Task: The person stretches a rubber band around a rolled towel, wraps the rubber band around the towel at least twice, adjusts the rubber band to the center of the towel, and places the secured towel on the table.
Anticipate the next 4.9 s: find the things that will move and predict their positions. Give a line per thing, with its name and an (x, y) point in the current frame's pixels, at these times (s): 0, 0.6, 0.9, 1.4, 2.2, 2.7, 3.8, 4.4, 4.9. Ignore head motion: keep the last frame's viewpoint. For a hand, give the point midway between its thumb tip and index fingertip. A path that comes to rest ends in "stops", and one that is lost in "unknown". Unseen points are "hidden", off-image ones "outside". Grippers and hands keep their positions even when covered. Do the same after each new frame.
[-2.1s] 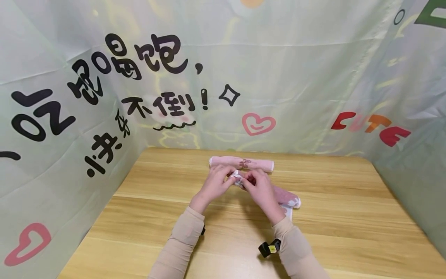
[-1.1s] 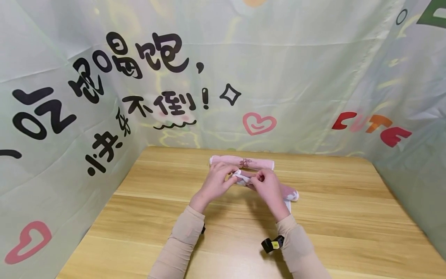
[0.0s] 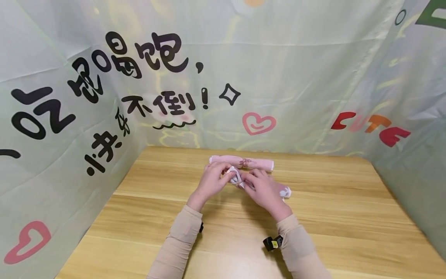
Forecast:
mauve rolled towel with white flowers: (256, 183) (246, 197) (246, 193) (244, 190) (252, 186) (252, 185) (255, 183) (256, 191) (251, 190)
thin tan rubber band: (239, 180) (234, 187) (237, 186) (235, 181) (234, 182) (236, 181) (241, 182) (239, 182) hidden
left hand: (237, 172) (228, 167) (225, 168) (224, 167) (228, 168) (228, 169) (240, 179) (237, 180) (233, 179)
right hand: (246, 182) (240, 193) (245, 190) (248, 184) (237, 188) (239, 193) (246, 187) (244, 190) (247, 193)

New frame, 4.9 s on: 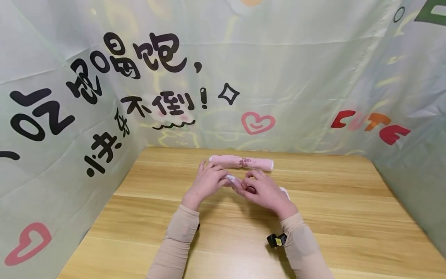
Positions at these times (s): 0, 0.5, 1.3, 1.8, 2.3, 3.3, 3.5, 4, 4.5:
right hand: (246, 192) (238, 189) (239, 194) (243, 196) (250, 191) (244, 186) (240, 189) (238, 191) (241, 194)

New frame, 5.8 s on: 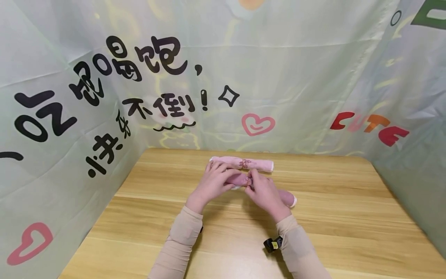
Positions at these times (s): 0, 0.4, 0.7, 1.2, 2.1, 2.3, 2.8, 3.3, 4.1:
mauve rolled towel with white flowers: (254, 184) (252, 184) (249, 183) (245, 184) (244, 184) (244, 184) (246, 184) (245, 186) (243, 189)
thin tan rubber band: (249, 179) (249, 179) (246, 180) (244, 181) (242, 181) (241, 181) (243, 180) (243, 185) (243, 190)
left hand: (242, 180) (241, 181) (236, 181) (233, 182) (233, 183) (232, 183) (233, 180) (234, 179) (236, 181)
right hand: (251, 184) (250, 183) (247, 182) (243, 188) (247, 187) (247, 187) (246, 181) (245, 185) (249, 194)

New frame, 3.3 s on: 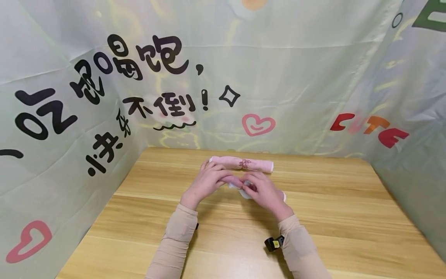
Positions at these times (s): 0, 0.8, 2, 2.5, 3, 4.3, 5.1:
right hand: (245, 185) (249, 194) (246, 189) (245, 185) (246, 181) (248, 185) (251, 182)

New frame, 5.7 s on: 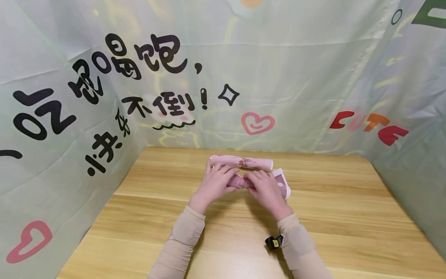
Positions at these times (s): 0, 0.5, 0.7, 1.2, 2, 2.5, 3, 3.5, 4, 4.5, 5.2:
mauve rolled towel with white flowers: (247, 183) (244, 185) (244, 187) (243, 186) (242, 190) (242, 184) (242, 185) (242, 185) (242, 185) (244, 185) (247, 179)

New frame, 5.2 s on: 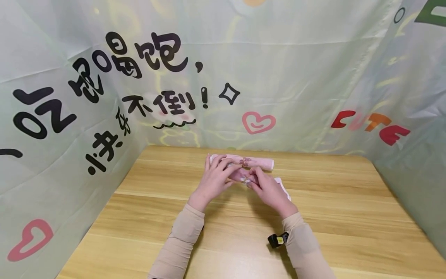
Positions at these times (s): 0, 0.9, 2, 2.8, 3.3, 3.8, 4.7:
right hand: (252, 179) (248, 181) (243, 191) (250, 185) (253, 179) (253, 179) (244, 186)

